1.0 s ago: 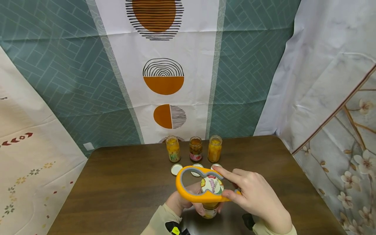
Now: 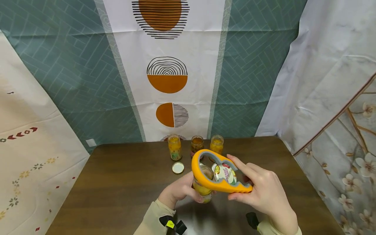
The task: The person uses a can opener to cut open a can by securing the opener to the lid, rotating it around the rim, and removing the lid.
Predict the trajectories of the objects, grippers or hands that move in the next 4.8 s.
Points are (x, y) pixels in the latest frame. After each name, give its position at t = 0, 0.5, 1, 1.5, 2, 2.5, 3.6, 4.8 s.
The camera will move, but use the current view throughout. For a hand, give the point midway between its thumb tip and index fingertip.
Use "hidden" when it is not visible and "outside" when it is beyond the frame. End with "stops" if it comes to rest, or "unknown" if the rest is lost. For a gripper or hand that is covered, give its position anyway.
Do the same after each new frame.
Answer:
orange and gray jar opener: (220, 172) (227, 166) (226, 166) (226, 166) (227, 165) (223, 165) stops
glass jar of pale yellow sauce: (203, 187) (174, 166) (149, 158) (145, 155) (148, 152) (153, 150) (155, 150) (156, 148)
white jar lid with colorful printed top: (224, 174) (232, 169) (230, 168) stops
left hand: (208, 190) (180, 168) (153, 158) (149, 154) (151, 151) (155, 150) (154, 150) (150, 147)
right hand: (228, 179) (234, 174) (232, 173) (233, 173) (234, 172) (231, 172) stops

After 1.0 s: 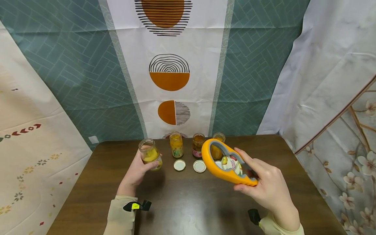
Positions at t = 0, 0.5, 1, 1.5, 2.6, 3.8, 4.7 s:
orange and gray jar opener: (227, 163) (228, 164) (228, 163) (225, 163) (224, 163) (225, 162) (213, 172)
glass jar of pale yellow sauce: (151, 155) (147, 153) (150, 150) (154, 147) (156, 148) stops
white jar lid with colorful printed top: (232, 166) (232, 166) (233, 165) (230, 165) (229, 166) (230, 165) (218, 174)
left hand: (154, 155) (151, 151) (152, 149) (156, 147) (156, 148) (152, 144) (214, 166)
right hand: (234, 170) (235, 171) (235, 170) (233, 170) (232, 169) (232, 170) (221, 177)

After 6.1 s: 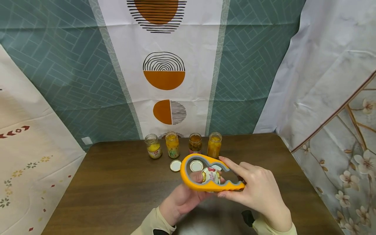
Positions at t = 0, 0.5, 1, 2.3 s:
orange and gray jar opener: (210, 174) (226, 163) (224, 163) (266, 150)
white jar lid with colorful printed top: (211, 177) (164, 163) (154, 165) (155, 167)
left hand: (209, 173) (166, 163) (155, 164) (148, 158)
right hand: (218, 178) (232, 170) (232, 170) (268, 159)

